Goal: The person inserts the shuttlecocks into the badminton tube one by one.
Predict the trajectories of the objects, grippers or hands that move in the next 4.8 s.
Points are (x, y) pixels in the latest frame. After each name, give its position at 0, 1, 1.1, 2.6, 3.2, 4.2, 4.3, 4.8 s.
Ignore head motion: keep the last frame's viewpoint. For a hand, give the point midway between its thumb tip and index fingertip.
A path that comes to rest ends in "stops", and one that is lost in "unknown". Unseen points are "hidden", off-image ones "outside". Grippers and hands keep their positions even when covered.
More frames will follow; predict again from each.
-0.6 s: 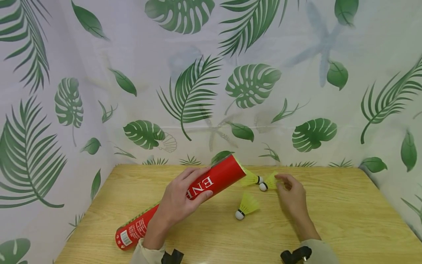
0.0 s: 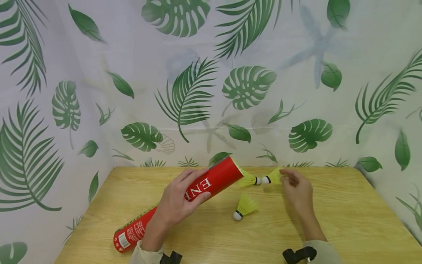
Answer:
yellow shuttlecock: (273, 177) (273, 161) (271, 161) (245, 167) (243, 166) hidden hidden hidden
right hand: (282, 171) (285, 159) (283, 159) (253, 169) (252, 171) (248, 170) (249, 170) (252, 173)

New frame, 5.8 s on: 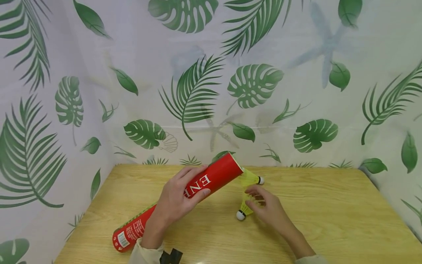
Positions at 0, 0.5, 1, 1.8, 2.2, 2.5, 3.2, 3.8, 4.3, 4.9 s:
yellow shuttlecock: (246, 208) (247, 208) (252, 194) (266, 165) (270, 158) (268, 158) (259, 161) (253, 164) (249, 164) (245, 163)
left hand: (216, 174) (216, 175) (217, 174) (218, 175) (219, 176) (220, 176) (223, 178) stops
right hand: (249, 192) (251, 196) (258, 184) (275, 160) (281, 156) (279, 156) (271, 160) (264, 162) (257, 165) (254, 167)

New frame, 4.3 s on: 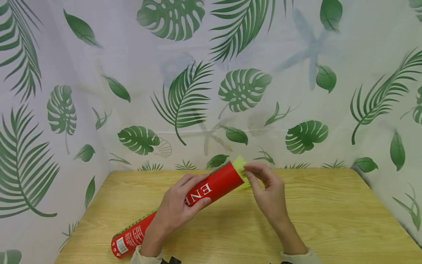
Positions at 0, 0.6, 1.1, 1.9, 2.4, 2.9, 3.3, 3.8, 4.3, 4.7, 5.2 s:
yellow shuttlecock: (245, 185) (245, 185) (245, 185) (245, 185) (245, 185) (245, 185) (245, 185) (244, 181) (256, 186) (262, 190) (263, 177)
right hand: (249, 168) (246, 170) (244, 171) (243, 171) (249, 166) (252, 167) (246, 172) (247, 176) (253, 175) (259, 176) (269, 165)

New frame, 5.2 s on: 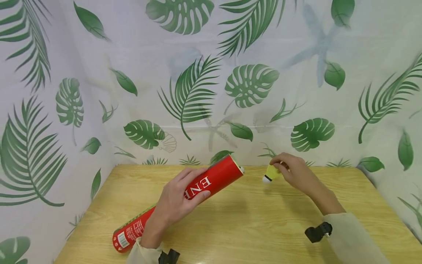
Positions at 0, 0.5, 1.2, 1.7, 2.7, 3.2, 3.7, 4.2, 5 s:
red badminton tube: (178, 203) (182, 199) (184, 201) stops
yellow shuttlecock: (272, 172) (277, 163) (282, 159) (279, 154) (260, 154) (254, 158) (248, 157) (246, 157) hidden
left hand: (216, 176) (217, 172) (219, 174) (221, 175) (222, 177) stops
right hand: (274, 162) (284, 157) (293, 157) (292, 157) (274, 161) (264, 164) (258, 167) (255, 168) (252, 169)

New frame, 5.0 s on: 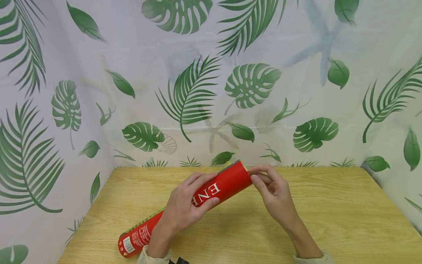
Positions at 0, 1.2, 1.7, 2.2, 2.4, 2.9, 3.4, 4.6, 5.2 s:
red badminton tube: (185, 208) (148, 208) (145, 209) (146, 209) (147, 209) (150, 208) (153, 208) (160, 206) (167, 206)
yellow shuttlecock: hidden (233, 172) (234, 172) (238, 174) (243, 173) (258, 167) (270, 162) (277, 164) (270, 164)
left hand: (224, 182) (188, 169) (184, 169) (185, 170) (187, 169) (191, 169) (195, 170) (199, 170) (206, 173)
right hand: (254, 172) (236, 169) (239, 171) (241, 170) (244, 169) (258, 162) (274, 158) (285, 161) (281, 160)

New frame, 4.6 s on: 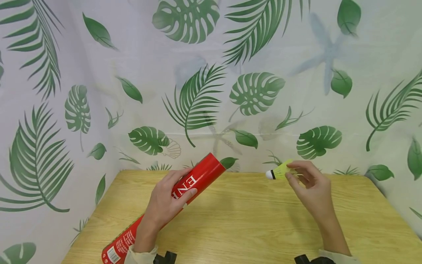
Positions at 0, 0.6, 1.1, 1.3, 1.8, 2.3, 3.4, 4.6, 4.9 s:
red badminton tube: (164, 210) (171, 209) (179, 210) (182, 210) (186, 211) (187, 212) (188, 213) stops
yellow shuttlecock: (280, 171) (273, 170) (272, 167) (270, 166) (262, 167) (256, 169) (249, 170) hidden hidden
left hand: (202, 175) (210, 177) (216, 180) (220, 183) (224, 185) (226, 187) (227, 187) (228, 188) (231, 189)
right hand: (288, 168) (284, 167) (285, 165) (284, 165) (275, 167) (267, 170) (257, 175) stops

